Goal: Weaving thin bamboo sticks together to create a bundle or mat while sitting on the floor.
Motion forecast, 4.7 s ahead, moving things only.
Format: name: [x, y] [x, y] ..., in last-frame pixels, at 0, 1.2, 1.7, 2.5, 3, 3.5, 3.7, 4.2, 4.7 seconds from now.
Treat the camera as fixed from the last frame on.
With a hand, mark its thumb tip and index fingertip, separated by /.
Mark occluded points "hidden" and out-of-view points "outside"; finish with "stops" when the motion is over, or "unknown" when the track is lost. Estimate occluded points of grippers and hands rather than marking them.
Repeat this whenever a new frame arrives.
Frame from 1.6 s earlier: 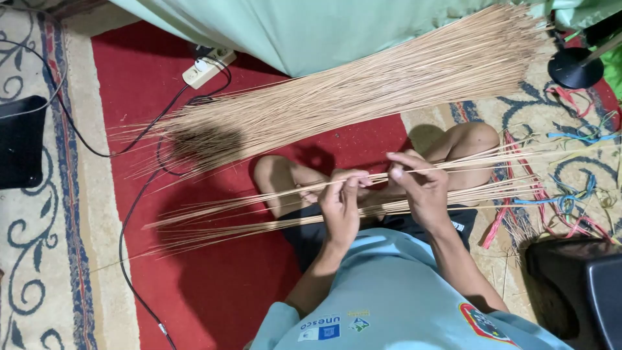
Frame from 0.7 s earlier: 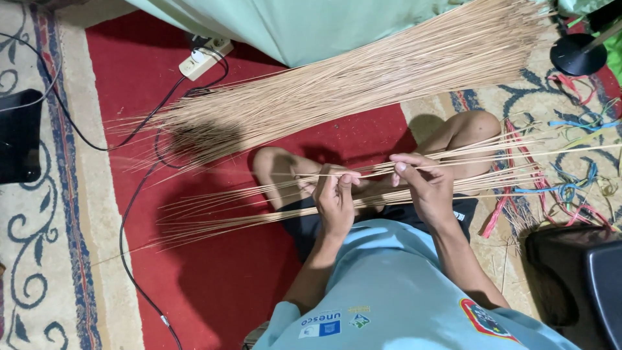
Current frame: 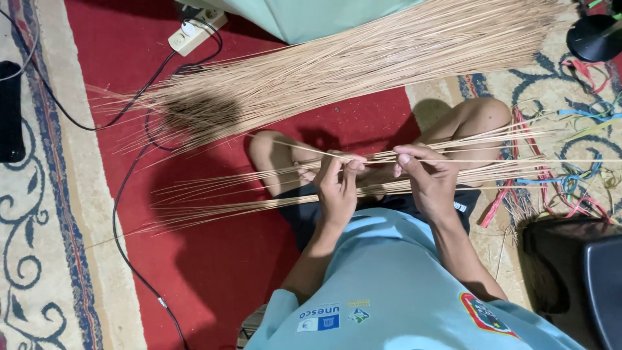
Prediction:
thin bamboo stick: [369, 161] [361, 164] [357, 164] [356, 167] [357, 163] [359, 160] [358, 161] stops
left hand: [354, 159]/[363, 161] [370, 161]/[373, 165] [372, 162]/[375, 165] [370, 163]/[377, 164] [372, 161]/[375, 153] [359, 157]/[365, 163] [364, 161]/[371, 151] [367, 162]/[378, 171] [366, 164]/[377, 151]
right hand: [400, 157]/[398, 147] [391, 164]/[390, 157] [385, 167]/[382, 161] [397, 159]/[391, 149] [396, 160]/[390, 151] [397, 158]/[392, 150] [400, 157]/[394, 149] [396, 157]/[391, 150] [390, 161]/[384, 153]

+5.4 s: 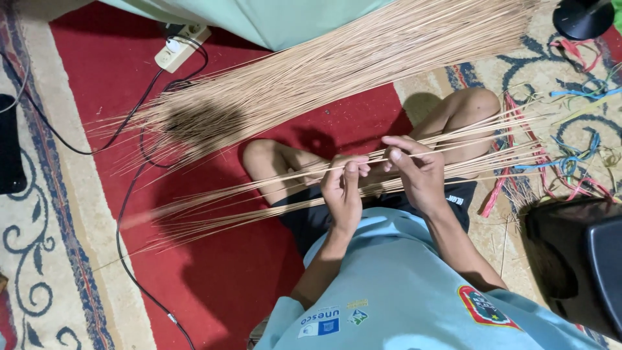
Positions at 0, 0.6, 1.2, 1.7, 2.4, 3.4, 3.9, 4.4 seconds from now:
thin bamboo stick: [348, 165] [346, 159] [341, 160] [336, 171] [335, 163] stops
left hand: [351, 161]/[367, 159] [339, 156]/[355, 156] [322, 159]/[341, 160] [349, 166]/[361, 164] [333, 160]/[350, 155] [333, 157]/[347, 161] [347, 160]/[355, 161] [347, 160]/[356, 162]
right hand: [392, 153]/[385, 142] [396, 152]/[386, 147] [404, 154]/[394, 151] [399, 149]/[391, 161] [384, 150]/[376, 166] [377, 161]/[368, 163] [387, 154]/[382, 146] [383, 166]/[378, 162]

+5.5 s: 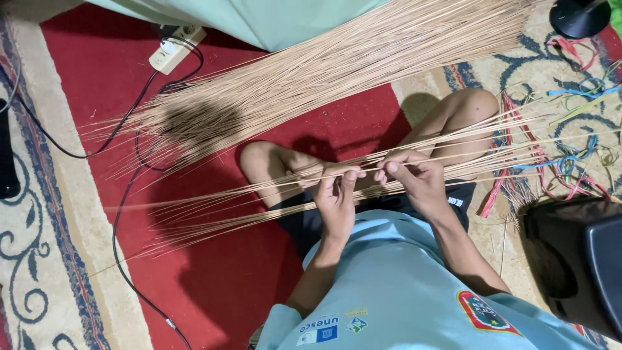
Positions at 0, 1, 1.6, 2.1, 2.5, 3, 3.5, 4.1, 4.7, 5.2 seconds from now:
thin bamboo stick: [330, 176] [331, 181] [331, 172] [325, 175] [317, 177] [318, 176] [315, 176] [315, 177] [312, 174] [305, 184]
left hand: [353, 168]/[358, 168] [355, 171]/[360, 171] [339, 168]/[345, 168] [340, 168]/[348, 172] [344, 168]/[357, 169] [352, 166]/[359, 166] [349, 164]/[357, 165] [346, 167]/[358, 166] [358, 166]/[354, 165] [348, 166]/[359, 168]
right hand: [385, 164]/[378, 166] [394, 162]/[394, 142] [383, 169]/[384, 158] [384, 172]/[381, 166] [401, 158]/[393, 160] [391, 160]/[387, 151] [389, 158]/[383, 157] [392, 158]/[384, 157] [387, 165]/[380, 162] [395, 155]/[384, 150]

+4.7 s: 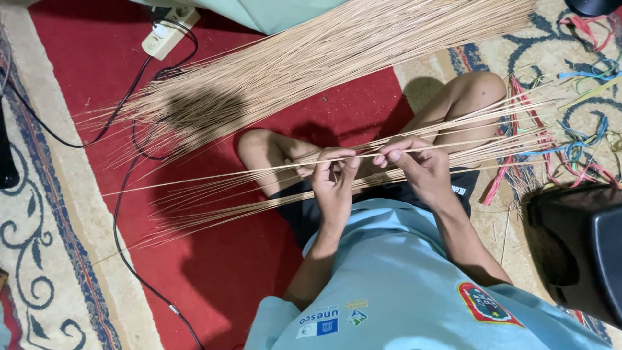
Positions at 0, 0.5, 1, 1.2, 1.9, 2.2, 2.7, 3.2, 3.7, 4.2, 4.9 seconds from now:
thin bamboo stick: [309, 163] [302, 174] [298, 177] [297, 172] [293, 166] [293, 170] [284, 180] [281, 179] [276, 184] [277, 169] [272, 186]
left hand: [357, 155]/[353, 154] [346, 155]/[358, 157] [355, 154]/[368, 154] [347, 154]/[360, 153] [324, 158]/[339, 159] [327, 157]/[345, 159] [331, 159]/[351, 160] [331, 159]/[349, 159] [340, 161]/[357, 160] [317, 158]/[332, 154] [331, 163]/[349, 160]
right hand: [387, 154]/[380, 151] [396, 143]/[385, 138] [395, 142]/[386, 142] [405, 134]/[385, 140] [394, 163]/[393, 140] [414, 139]/[403, 140] [418, 133]/[404, 137] [418, 131]/[405, 140] [421, 128]/[408, 147] [424, 142]/[406, 142] [409, 143]/[392, 154]

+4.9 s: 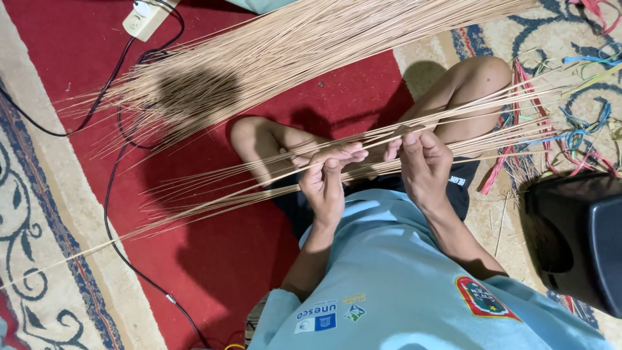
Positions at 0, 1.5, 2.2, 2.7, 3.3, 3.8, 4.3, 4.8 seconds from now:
thin bamboo stick: [267, 181] [267, 205] [267, 189] [263, 176] [260, 190] [258, 178] stops
left hand: [330, 157]/[348, 153] [348, 155]/[366, 149] [334, 154]/[353, 144] [322, 152]/[345, 144] [343, 151]/[364, 150] [331, 152]/[352, 147] stops
right hand: [412, 134]/[393, 145] [399, 126]/[392, 136] [389, 139]/[384, 146] [376, 144]/[404, 84] [394, 133]/[392, 139] [435, 132]/[391, 143] [378, 146]/[368, 159] [387, 147]/[378, 138]

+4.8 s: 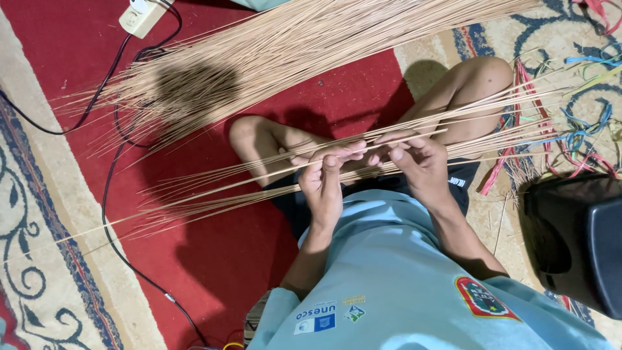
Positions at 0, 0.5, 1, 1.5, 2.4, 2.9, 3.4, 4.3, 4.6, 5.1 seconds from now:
thin bamboo stick: [255, 179] [254, 168] [253, 158] [253, 159] [266, 148] [267, 158] [267, 160] [267, 170] stops
left hand: [329, 155]/[350, 150] [353, 149]/[355, 138] [374, 155]/[356, 138] [371, 155]/[353, 135] [327, 149]/[318, 121] [314, 143]/[330, 142] [325, 147]/[337, 147] [325, 152]/[332, 153] stops
right hand: [387, 149]/[378, 140] [393, 136]/[382, 150] [382, 150]/[380, 167] [391, 145]/[384, 167] [427, 127]/[414, 153] [418, 133]/[411, 127] [426, 131]/[419, 137] [415, 143]/[406, 152] [415, 143]/[406, 155] [399, 146]/[393, 161]

